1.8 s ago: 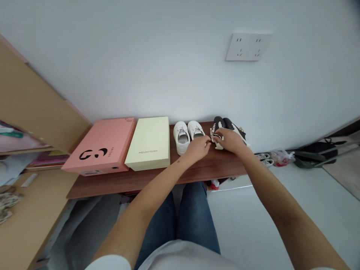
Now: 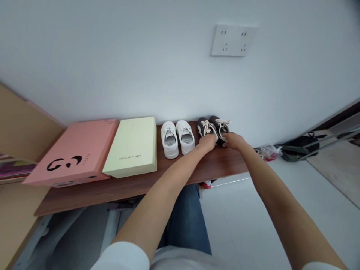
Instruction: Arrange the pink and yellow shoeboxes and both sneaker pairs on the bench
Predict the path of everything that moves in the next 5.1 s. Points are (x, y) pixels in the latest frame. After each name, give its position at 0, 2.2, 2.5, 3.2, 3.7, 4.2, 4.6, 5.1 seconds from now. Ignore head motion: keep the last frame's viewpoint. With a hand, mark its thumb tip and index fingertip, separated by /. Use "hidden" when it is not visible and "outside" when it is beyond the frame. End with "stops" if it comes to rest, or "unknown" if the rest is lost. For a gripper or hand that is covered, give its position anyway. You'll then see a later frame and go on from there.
pink shoebox: (76, 152) (62, 152) (72, 152) stops
white sneaker: (169, 140) (169, 140) (169, 140) (169, 140) (169, 140) (169, 140) (169, 140) (177, 134)
white sneaker: (185, 137) (185, 137) (185, 137) (185, 137) (185, 137) (185, 137) (183, 137) (193, 144)
left hand: (215, 146)/(215, 142) (47, 167)/outside (95, 178)/(86, 159) unknown
right hand: (224, 146)/(223, 140) (100, 181)/(87, 187) (100, 202)/(105, 202) (149, 159)/(156, 154) (159, 156)/(155, 153) (145, 159)/(147, 156) (173, 150)/(176, 144) (201, 151)/(204, 157)

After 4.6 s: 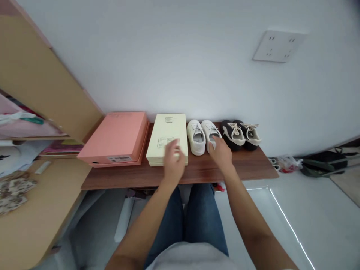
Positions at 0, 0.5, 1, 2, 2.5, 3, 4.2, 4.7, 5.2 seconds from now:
white sneaker: (196, 137) (206, 131) (203, 132) stops
white sneaker: (211, 135) (221, 143) stops
black sneaker with cream laces: (233, 135) (233, 135) (233, 135) (242, 134) (240, 138) stops
left hand: (181, 150)/(176, 139) (201, 137)/(204, 140) (199, 140)/(198, 140) (257, 149)/(243, 139) (192, 173)/(190, 164) (79, 169)/(68, 166) (78, 146)/(87, 145) (89, 144)/(97, 149) (92, 143)/(103, 146)
right hand: (204, 145)/(206, 141) (232, 150)/(233, 157) (247, 148)/(246, 146) (259, 136)/(258, 138) (236, 193)/(242, 194) (149, 163)/(152, 141) (128, 160)/(141, 146) unknown

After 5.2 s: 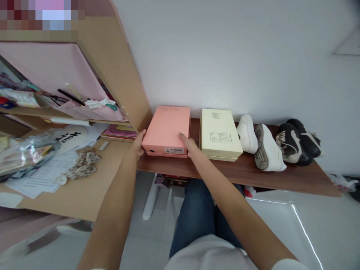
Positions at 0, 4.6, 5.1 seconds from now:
left hand: (148, 130)/(153, 133) (156, 130)/(152, 121) (205, 132)/(201, 123)
right hand: (180, 132)/(184, 136) (198, 138)/(205, 126) (234, 132)/(236, 125)

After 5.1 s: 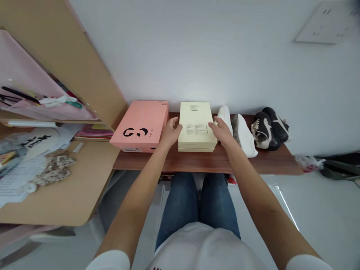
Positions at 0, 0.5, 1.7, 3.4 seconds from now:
pale yellow shoebox: (197, 126) (196, 126) (189, 119) (195, 122)
left hand: (180, 126)/(177, 117) (183, 125)/(185, 128) (189, 121)/(187, 116) (178, 132)/(180, 133)
right hand: (208, 124)/(212, 117) (205, 126)/(206, 125) unknown

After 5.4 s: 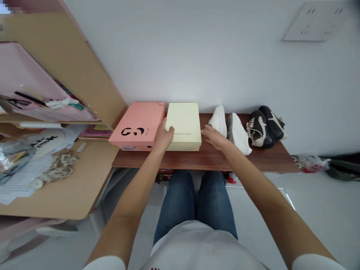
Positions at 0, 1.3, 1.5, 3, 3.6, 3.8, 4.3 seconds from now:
white sneaker: (218, 121) (223, 123) (222, 122) (211, 124) stops
white sneaker: (238, 135) (244, 134) (246, 134) (227, 125) stops
right hand: (200, 132)/(201, 126) (240, 151)/(243, 148) (242, 148)/(243, 143) (227, 141)/(228, 136) (227, 139)/(228, 134) (241, 132)/(240, 128) (280, 134)/(282, 128)

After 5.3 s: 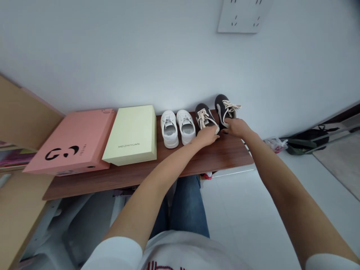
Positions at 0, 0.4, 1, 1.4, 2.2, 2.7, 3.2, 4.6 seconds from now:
pink shoebox: (74, 142) (74, 142) (74, 142) (74, 142) (74, 142) (63, 147) (50, 146) (68, 143)
black sneaker with cream laces: (226, 110) (224, 116) (220, 119) (220, 119) (220, 124) stops
left hand: (219, 138)/(216, 134) (215, 137)/(214, 133) (214, 138)/(215, 133) (218, 133)/(217, 128) (146, 185)/(150, 179) unknown
right hand: (222, 131)/(225, 127) (222, 136)/(224, 130) (220, 137)/(221, 131) (221, 134)/(222, 128) (168, 176)/(167, 171) (62, 176)/(76, 155) (72, 186)/(85, 170) (149, 144)/(161, 134)

